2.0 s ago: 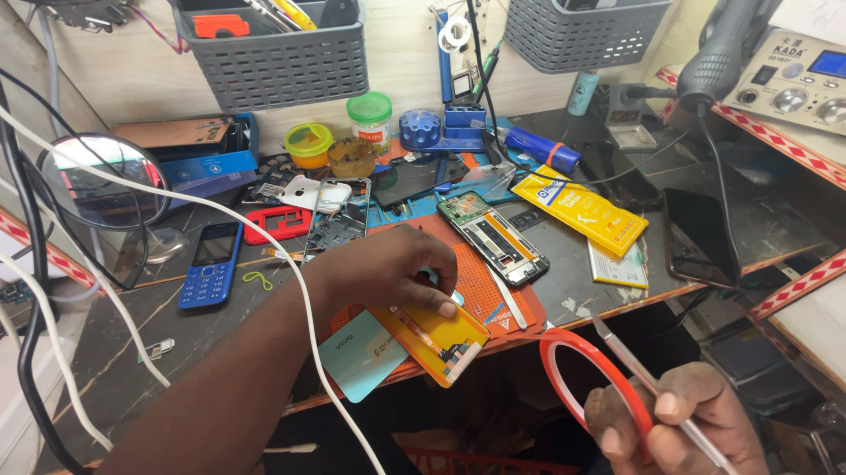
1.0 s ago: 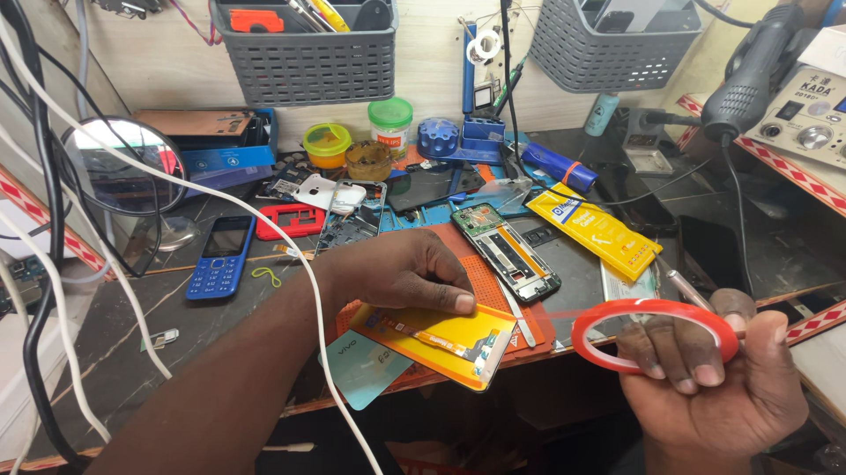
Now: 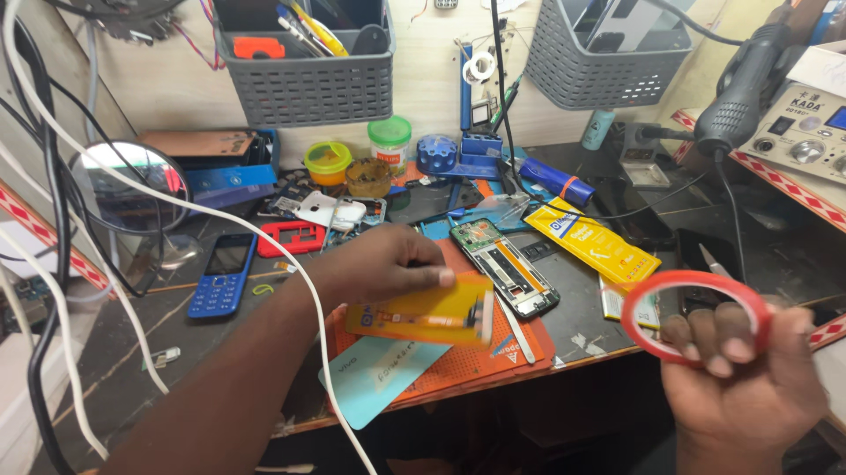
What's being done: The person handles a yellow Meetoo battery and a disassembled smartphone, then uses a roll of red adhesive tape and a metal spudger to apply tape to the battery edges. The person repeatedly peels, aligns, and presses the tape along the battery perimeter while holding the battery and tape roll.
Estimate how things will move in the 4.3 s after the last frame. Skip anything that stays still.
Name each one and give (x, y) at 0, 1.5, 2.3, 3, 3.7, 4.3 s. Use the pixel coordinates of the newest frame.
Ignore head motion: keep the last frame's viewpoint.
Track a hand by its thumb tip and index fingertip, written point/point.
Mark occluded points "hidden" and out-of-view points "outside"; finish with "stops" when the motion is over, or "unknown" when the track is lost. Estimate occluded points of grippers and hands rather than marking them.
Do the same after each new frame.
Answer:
yellow Meetoo phone panel: (420, 314) (517, 325) (511, 321) (500, 318) (496, 332) (510, 329)
red tape roll: (695, 318) (538, 276) (532, 260) (552, 316) (562, 306) (534, 234)
silver craft knife: (719, 274) (627, 288) (623, 297) (620, 304) (661, 306) (623, 225)
left hand: (449, 281)/(435, 283) (492, 309)/(480, 250) (485, 277)/(477, 251) (469, 265)/(469, 250) (483, 280)/(479, 257) (475, 294)/(476, 259)
right hand: (806, 335)/(762, 345) (603, 252)/(593, 253) (595, 236)/(576, 241) (605, 292)/(600, 295) (634, 267)/(623, 280) (590, 197)/(581, 202)

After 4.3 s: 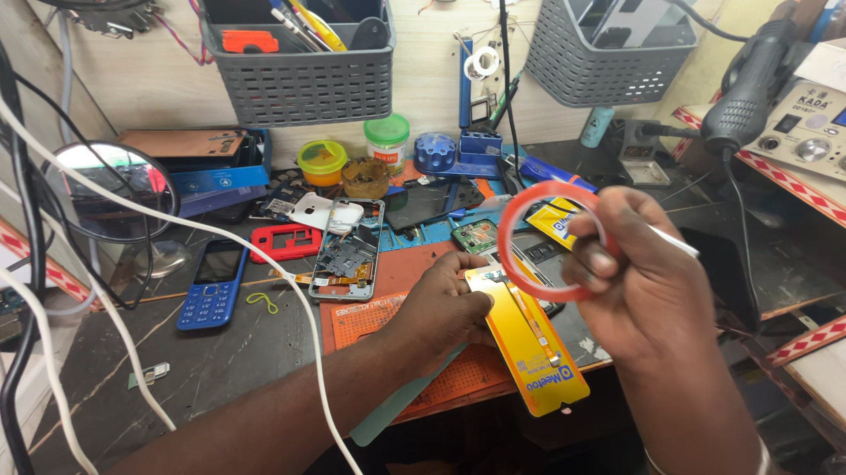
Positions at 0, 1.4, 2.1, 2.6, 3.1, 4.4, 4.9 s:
yellow Meetoo phone panel: (526, 339) (526, 350) (516, 330) (513, 315) (509, 330) (505, 315) (502, 310)
red tape roll: (556, 241) (558, 268) (567, 297) (572, 299) (569, 302) (566, 313) (558, 319)
silver craft knife: (654, 232) (616, 231) (623, 261) (625, 279) (624, 281) (626, 304) (614, 303)
left hand: (489, 303)/(487, 265) (516, 295)/(509, 300) (493, 272)/(504, 298) (501, 295)/(499, 277) (489, 269)/(492, 306) (491, 270)/(474, 282) (479, 272)/(487, 279)
right hand: (618, 203)/(608, 207) (595, 220)/(593, 221) (581, 264)/(584, 254) (576, 275)/(582, 274) (572, 279)/(579, 278) (574, 300)/(588, 296) (559, 299)/(571, 302)

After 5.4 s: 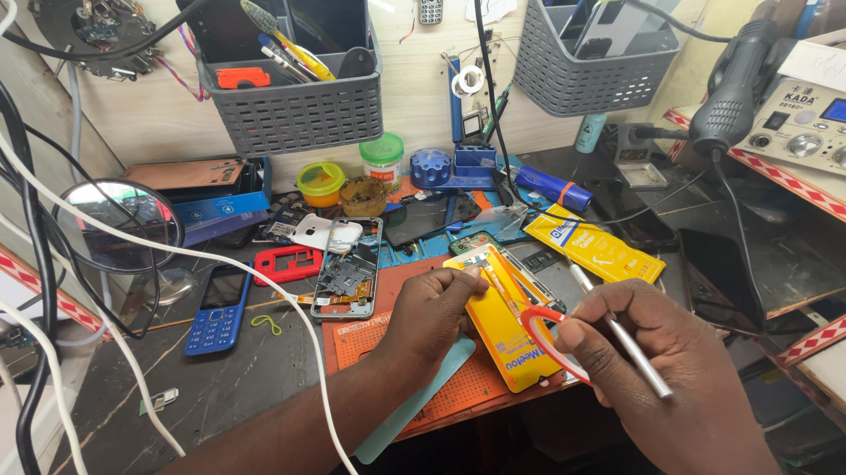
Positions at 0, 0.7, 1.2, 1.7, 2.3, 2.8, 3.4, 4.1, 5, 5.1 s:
yellow Meetoo phone panel: (506, 319) (507, 330) (502, 337) (503, 332) (500, 332) (502, 337) (501, 341) (507, 338) (505, 328) (511, 337)
red tape roll: (560, 346) (566, 327) (575, 354) (569, 356) (569, 373) (586, 451) (576, 469) (582, 474) outside outside
silver craft knife: (617, 327) (629, 300) (635, 337) (628, 340) (632, 372) (607, 432) (599, 453) (604, 460) (607, 467) (607, 467)
left hand: (476, 273)/(491, 291) (478, 287)/(460, 278) (461, 276)/(450, 275) (461, 282)/(462, 261) (461, 276)/(456, 264) (464, 277)/(459, 263) (469, 283)/(466, 270) (469, 277)/(468, 262) (465, 270)/(461, 255) (473, 278)/(469, 259)
right hand: (570, 332)/(582, 328) (583, 308)/(592, 299) (585, 346)/(594, 337) (585, 356)/(590, 344) (591, 383)/(610, 375) (571, 407)/(573, 412) (580, 464)/(568, 435) (576, 427)/(577, 461) (586, 463)/(583, 435) (586, 464)/(577, 438)

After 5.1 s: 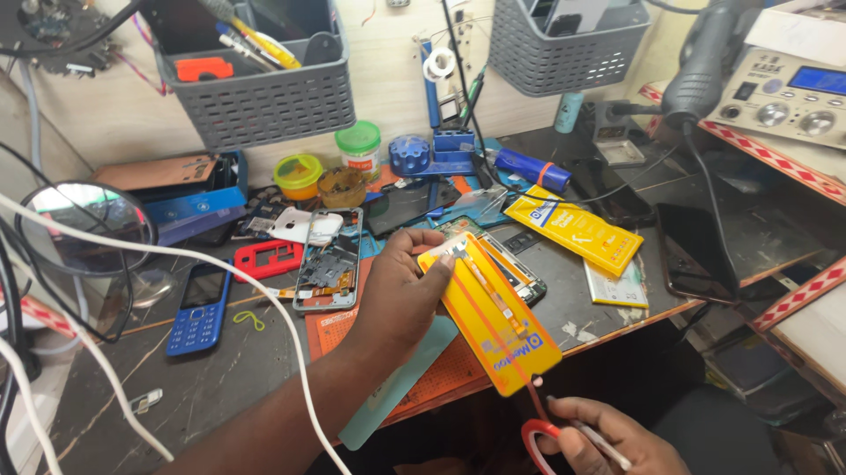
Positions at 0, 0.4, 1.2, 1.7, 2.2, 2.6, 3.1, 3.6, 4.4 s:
yellow Meetoo phone panel: (490, 314) (514, 350) (514, 349) (475, 289) (466, 302) (451, 308) (463, 317) stops
red tape roll: (553, 451) (527, 459) (506, 466) (537, 458) (590, 436) (531, 370) (459, 290) (457, 278) (460, 267)
silver craft knife: (590, 433) (588, 436) (577, 439) (577, 440) (647, 413) (598, 347) (587, 264) (584, 304) (540, 301)
left hand: (451, 258)/(447, 240) (487, 310)/(468, 243) (535, 428)/(460, 243) (473, 305)/(445, 222) (461, 313)/(411, 229) (444, 299)/(411, 244) (475, 296)/(480, 296) (462, 271)/(465, 295) (459, 259)/(459, 292)
right hand: (569, 431)/(562, 408) (560, 411)/(534, 412) (554, 414)/(529, 414) (555, 453)/(550, 422) (625, 441)/(615, 400) (565, 357)/(548, 323) (574, 271)/(556, 259) (566, 304)/(566, 294) (525, 318)/(521, 310)

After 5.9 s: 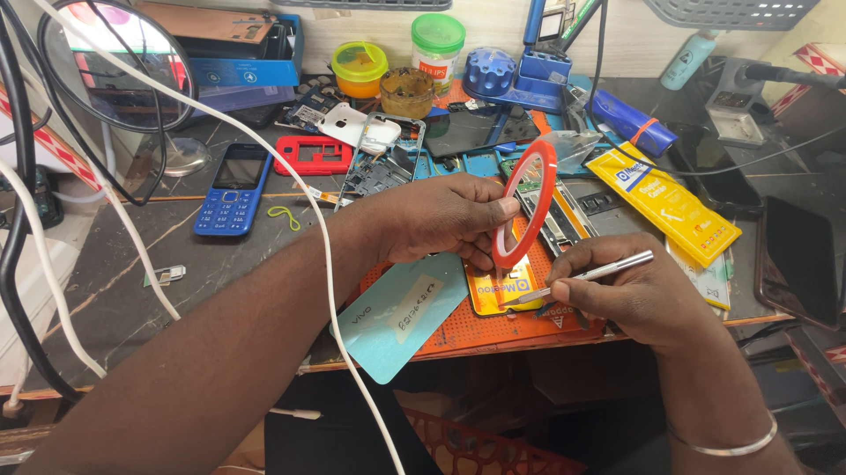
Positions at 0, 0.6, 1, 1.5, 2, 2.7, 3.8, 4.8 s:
red tape roll: (525, 205) (527, 206) (528, 206) (520, 191) (518, 189) (510, 197) (513, 207) (509, 247)
left hand: (517, 200)/(517, 231) (518, 200)/(517, 232) (519, 200)/(518, 233) (514, 189)/(516, 226) (510, 187)/(516, 226) (508, 199)/(516, 235) (511, 205)/(510, 244) (532, 248)/(516, 304)

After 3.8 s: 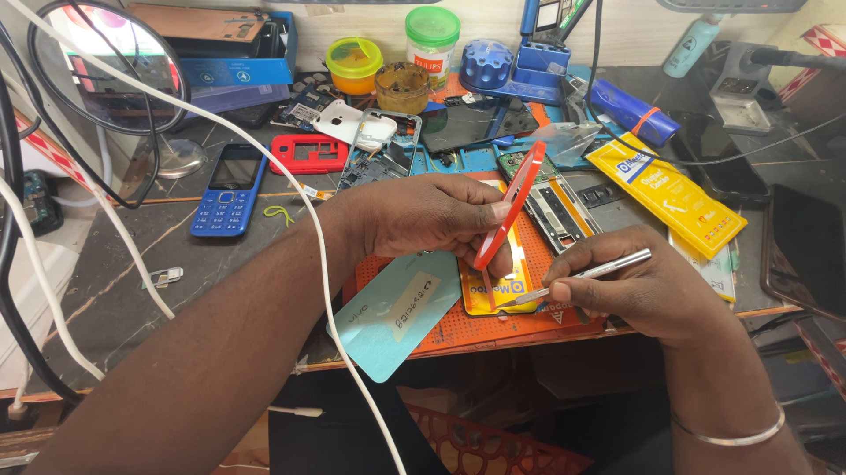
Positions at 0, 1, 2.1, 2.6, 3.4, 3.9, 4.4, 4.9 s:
yellow Meetoo phone panel: (496, 269) (496, 269) (496, 269) (496, 269) (496, 269) (482, 248) (482, 242) (502, 164)
red tape roll: (510, 206) (507, 247) (494, 241) (441, 67) (421, 137) (417, 129) stops
silver craft knife: (579, 276) (584, 277) (581, 281) (635, 255) (624, 219) stops
left hand: (509, 203)/(508, 243) (530, 247)/(515, 303) (512, 255)/(493, 293) (434, 80)/(443, 119) (397, 113)/(364, 112) (477, 208)/(444, 178) (472, 169)/(464, 159) (494, 156)/(512, 154)
right hand: (558, 293)/(554, 293) (551, 296)/(552, 297) (553, 294)/(547, 295) (616, 264)/(594, 251) (586, 242)/(624, 202) (491, 324)/(515, 280) (498, 324)/(518, 276) (545, 264)/(526, 230)

